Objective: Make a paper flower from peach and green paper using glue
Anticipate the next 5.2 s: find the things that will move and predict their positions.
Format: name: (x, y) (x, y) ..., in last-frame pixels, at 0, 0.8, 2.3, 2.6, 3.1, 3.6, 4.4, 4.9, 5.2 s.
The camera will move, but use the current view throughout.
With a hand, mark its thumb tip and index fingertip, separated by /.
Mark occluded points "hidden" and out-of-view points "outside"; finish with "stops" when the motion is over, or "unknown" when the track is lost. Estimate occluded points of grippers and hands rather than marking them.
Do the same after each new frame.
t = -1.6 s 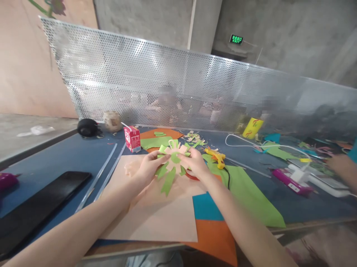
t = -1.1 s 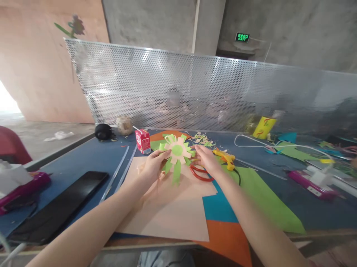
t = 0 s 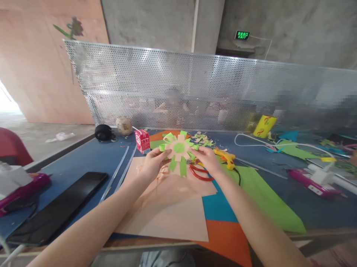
green and peach paper flower: (179, 149) (183, 155) (175, 149) (179, 150) (178, 157) (183, 161) (182, 155) (182, 158) (178, 153)
yellow hot glue gun: (226, 156) (223, 155) (207, 135) (209, 134) (206, 136) (202, 138) (204, 141) (197, 144) (202, 141)
left hand: (172, 152)/(171, 151) (175, 155)/(173, 144) (164, 154)/(173, 143) (168, 156)/(175, 142) (170, 152)/(168, 136) (170, 170)/(181, 172) (168, 148)/(170, 153) (173, 156)/(173, 155) (173, 155)/(168, 148)
right hand: (192, 150)/(194, 155) (224, 163)/(226, 161) (204, 147)/(201, 146) (203, 146)/(198, 142) (201, 145)/(199, 145) (201, 144)/(195, 144) (199, 151)/(196, 154) (194, 155)/(191, 155) (198, 151)/(196, 148)

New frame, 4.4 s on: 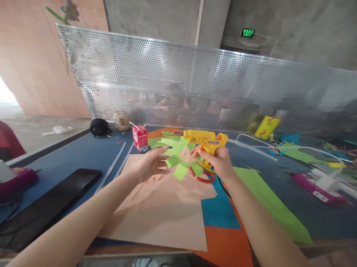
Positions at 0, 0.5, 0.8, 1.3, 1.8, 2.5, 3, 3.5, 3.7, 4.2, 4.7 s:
green and peach paper flower: (181, 154) (181, 158) (176, 152) (160, 137) (162, 137) stops
yellow hot glue gun: (206, 140) (199, 143) (206, 140) (195, 145) (193, 146) (191, 148) (192, 146) stops
left hand: (165, 147)/(168, 151) (171, 156)/(171, 154) (171, 155)/(166, 147) (156, 142)/(149, 136) (157, 142)/(151, 137) stops
right hand: (199, 151)/(196, 154) (194, 155)/(191, 155) (198, 152)/(196, 148) (192, 155)/(192, 156) (191, 155)/(192, 154) (188, 157)/(190, 156) (190, 155)/(192, 154) stops

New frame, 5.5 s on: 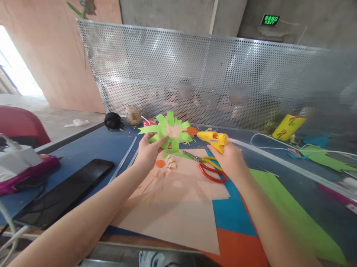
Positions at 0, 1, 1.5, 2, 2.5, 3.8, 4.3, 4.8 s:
green and peach paper flower: (172, 131) (192, 152) (192, 144) (196, 150) (195, 152) (195, 152) (196, 153) (193, 155)
yellow hot glue gun: (214, 139) (240, 158) stops
left hand: (168, 137)/(160, 133) (181, 154)/(177, 147) (177, 140)/(184, 156) (179, 140)/(182, 137) (178, 141)/(181, 142) (178, 140)/(178, 149) (180, 143)/(179, 149) (183, 148)/(183, 148)
right hand: (209, 147)/(213, 144) (203, 153)/(212, 128) (212, 146)/(210, 145) (206, 149)/(205, 150) (205, 151)/(205, 151) (205, 151)/(205, 153) (205, 151)/(203, 152) (202, 152)/(202, 155)

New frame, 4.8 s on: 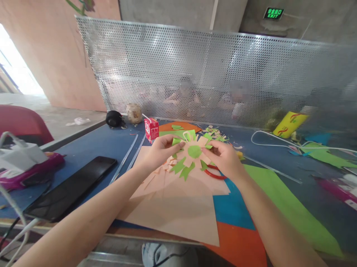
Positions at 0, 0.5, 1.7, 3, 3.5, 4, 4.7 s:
left hand: (184, 145)/(184, 145) (183, 145)/(183, 143) (179, 143)/(178, 137) (183, 146)/(181, 137) (183, 148)/(180, 133) (179, 140)/(177, 132) (180, 141)/(177, 134)

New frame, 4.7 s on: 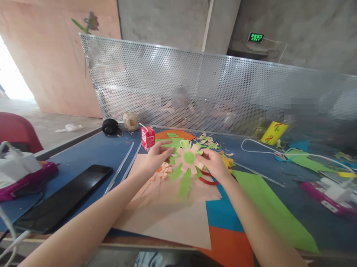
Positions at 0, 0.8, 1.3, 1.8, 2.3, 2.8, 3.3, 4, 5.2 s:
green and peach paper flower: (189, 158) (189, 162) (190, 162) (189, 149) (189, 148) (188, 147) (188, 145) (188, 148) (195, 164)
left hand: (175, 149)/(172, 143) (181, 158)/(179, 149) (182, 159)/(179, 151) (177, 153)/(169, 143) (178, 154)/(176, 154) (182, 156)/(180, 156) (185, 160)/(183, 157) (185, 163)/(183, 158) (190, 167)/(190, 169)
right hand: (196, 155)/(196, 159) (196, 153)/(195, 154) (199, 149)/(196, 152) (196, 154)/(195, 151) (198, 152)/(198, 150) (195, 155)/(195, 150) (197, 149)/(196, 148) (194, 154)/(194, 151) (204, 148)/(201, 149)

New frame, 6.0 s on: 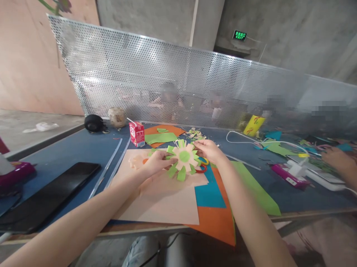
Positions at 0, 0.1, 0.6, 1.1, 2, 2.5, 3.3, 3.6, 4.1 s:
green and peach paper flower: (185, 156) (185, 157) (175, 142) (176, 141) (175, 143) (200, 134) (185, 144) stops
peach paper flower with orange center: (145, 162) (145, 162) (145, 162) (145, 162) (145, 162) (145, 162) (150, 166) (148, 162) (147, 145)
left hand: (179, 161)/(179, 162) (179, 162)/(178, 161) (171, 148)/(171, 147) (172, 149)/(173, 148) (171, 149)/(171, 146) (167, 145)/(169, 147) (146, 159)/(146, 153) (149, 152)/(148, 144) (149, 137)/(148, 136)
right hand: (193, 143)/(192, 146) (193, 143)/(193, 146) (187, 146)/(186, 144) (182, 149)/(181, 147) (181, 149)/(179, 145) (202, 136)/(205, 135) (189, 147)/(191, 141) stops

